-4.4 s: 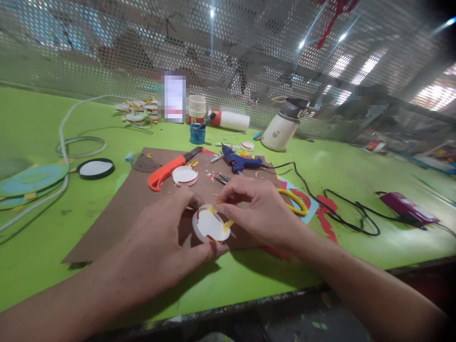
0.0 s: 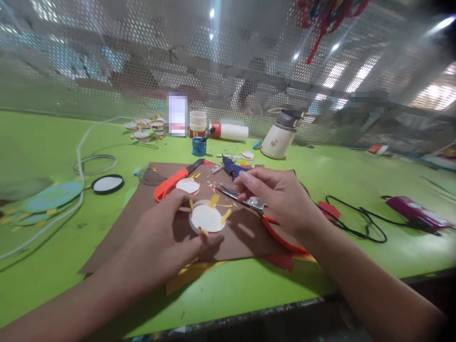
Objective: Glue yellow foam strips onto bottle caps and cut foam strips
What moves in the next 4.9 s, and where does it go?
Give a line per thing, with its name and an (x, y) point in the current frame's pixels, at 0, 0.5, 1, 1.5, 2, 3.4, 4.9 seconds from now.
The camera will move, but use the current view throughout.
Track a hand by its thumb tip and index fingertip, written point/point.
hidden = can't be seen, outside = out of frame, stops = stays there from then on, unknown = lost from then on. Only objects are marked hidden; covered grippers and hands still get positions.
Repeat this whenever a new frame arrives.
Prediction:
white cap with yellow foam strips: (207, 219) (196, 203) (208, 200) (209, 216) (214, 215) (216, 215) (203, 216)
left hand: (214, 230)/(201, 209) (198, 216)/(184, 192) (204, 221)/(201, 189) (206, 213)/(212, 205) (208, 221)/(210, 214) (211, 223)/(219, 212) (201, 204)/(207, 198)
right hand: (237, 178)/(234, 191) (206, 211)/(200, 219) (220, 203)/(215, 206) (219, 211)/(208, 208) (219, 203)/(219, 206) (230, 192)/(223, 203) (213, 212)/(215, 216)

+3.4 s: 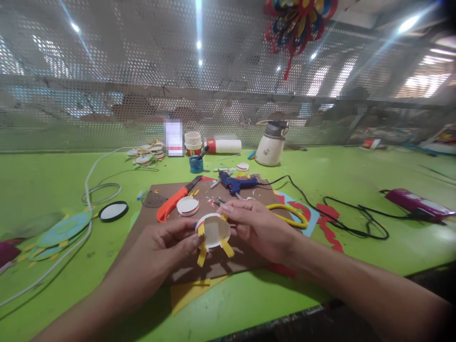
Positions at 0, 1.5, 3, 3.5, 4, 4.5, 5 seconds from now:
white cap with yellow foam strips: (212, 231) (203, 233) (210, 235) (166, 199) (103, 180) (136, 196) (154, 186)
left hand: (208, 238)/(216, 227) (198, 222)/(204, 215) (207, 228)/(206, 232) (160, 196)/(156, 193) (88, 170)/(96, 168) (123, 183)/(128, 183) (151, 175)/(150, 175)
right hand: (221, 208)/(218, 218) (209, 228)/(213, 232) (211, 215)/(214, 228) (233, 188)/(231, 195) (249, 173)/(246, 177) (258, 164)/(253, 174) (247, 179)/(245, 180)

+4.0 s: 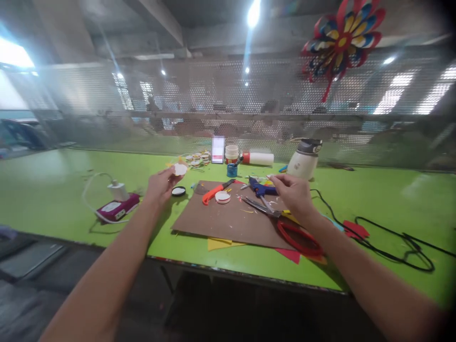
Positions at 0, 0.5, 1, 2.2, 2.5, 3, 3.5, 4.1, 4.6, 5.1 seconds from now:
white cap with yellow foam strips: (180, 170) (192, 184) (202, 180) (207, 182) stops
left hand: (175, 163)/(177, 163) (188, 174)/(188, 175) (202, 172)/(200, 173) unknown
right hand: (270, 177)/(268, 181) (278, 171)/(275, 180) (269, 183)/(268, 184) (303, 160)/(303, 163) (310, 157)/(312, 160) (295, 162)/(292, 176) (288, 171)/(288, 171) (339, 221)/(338, 216) (310, 238)/(310, 239) (300, 231)/(296, 231)

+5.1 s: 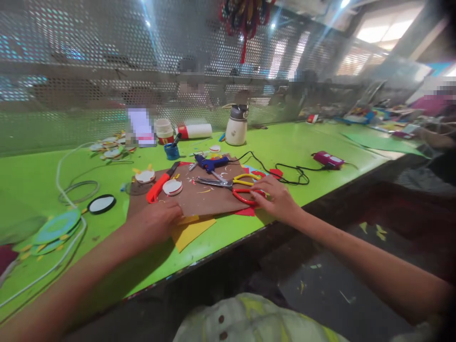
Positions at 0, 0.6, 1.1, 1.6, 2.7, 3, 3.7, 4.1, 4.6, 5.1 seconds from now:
left hand: (177, 218)/(177, 225) (177, 238)/(187, 233) (186, 231)/(188, 233) (180, 217)/(179, 226) (183, 219)/(180, 225) (182, 222)/(182, 226) (181, 212)/(181, 221) (180, 209)/(180, 215) (180, 207)/(186, 211) (191, 229)/(190, 237)
right hand: (252, 193)/(249, 193) (230, 200)/(229, 205) (205, 184)/(202, 187) (211, 209)/(221, 214) (216, 222)/(218, 228) (209, 213)/(213, 218) unknown

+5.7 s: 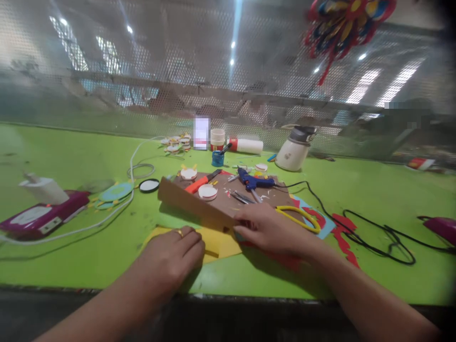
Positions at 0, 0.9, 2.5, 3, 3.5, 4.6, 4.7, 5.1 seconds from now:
large brown sheet: (224, 202) (238, 204) (227, 203) (236, 212) (230, 212) (226, 216) (230, 221) (230, 221)
larger yellow foam sheet: (196, 241) (195, 211) (299, 196) (182, 232) (200, 254) stops
smaller yellow foam sheet: (227, 246) (227, 246) (227, 246) (213, 250) (199, 254) (232, 273) (242, 222) (230, 186)
left hand: (196, 252)/(202, 256) (191, 201)/(188, 202) (211, 207)/(208, 215) (211, 202)/(213, 208) (211, 205)/(209, 212) (204, 227)/(200, 234) (206, 223)/(207, 221) (233, 192)/(228, 194)
right hand: (237, 230)/(240, 236) (236, 231)/(237, 236) (290, 219)/(287, 230) (191, 256)/(194, 259) (204, 265)/(212, 269) (262, 264)/(261, 271) (269, 230)/(267, 235) (248, 199)/(248, 204)

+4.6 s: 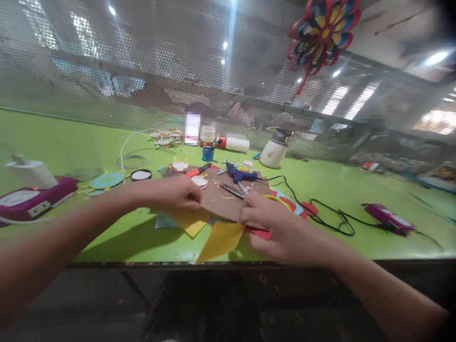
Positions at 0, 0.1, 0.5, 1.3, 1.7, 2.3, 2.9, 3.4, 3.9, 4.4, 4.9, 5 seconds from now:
smaller yellow foam sheet: (222, 239) (230, 201) (221, 173) (210, 181) (215, 181) (220, 183) (222, 181) (221, 180) (222, 182) stops
left hand: (197, 208)/(193, 215) (199, 203)/(200, 204) (224, 176)/(219, 179) (212, 178)/(214, 176) (218, 180)/(219, 181) (222, 185)/(228, 187) (215, 174)/(225, 180) (225, 185)/(222, 187) (220, 191)/(215, 187) (227, 187)/(224, 189) (229, 191)/(226, 200) (229, 190)/(227, 198)
right hand: (245, 230)/(244, 236) (251, 205)/(249, 208) (235, 184)/(236, 189) (225, 194)/(222, 198) (238, 185)/(233, 182) (237, 190)/(235, 184) (239, 180)/(242, 181) (240, 178)/(241, 180) (236, 180)/(240, 166) (235, 181)/(237, 169) (232, 182)/(234, 173) (232, 181)/(232, 175)

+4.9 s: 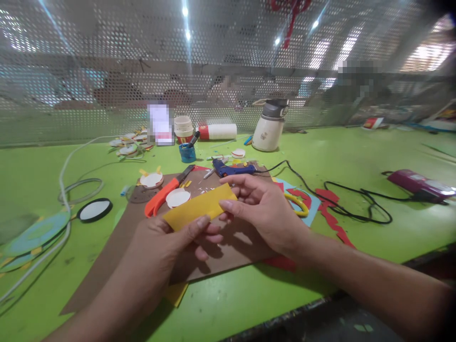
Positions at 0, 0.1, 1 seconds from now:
left hand: (217, 218)/(218, 226) (216, 217)/(218, 224) (226, 223)/(228, 239)
right hand: (218, 206)/(220, 184) (217, 206)/(217, 188) (208, 217)/(216, 223)

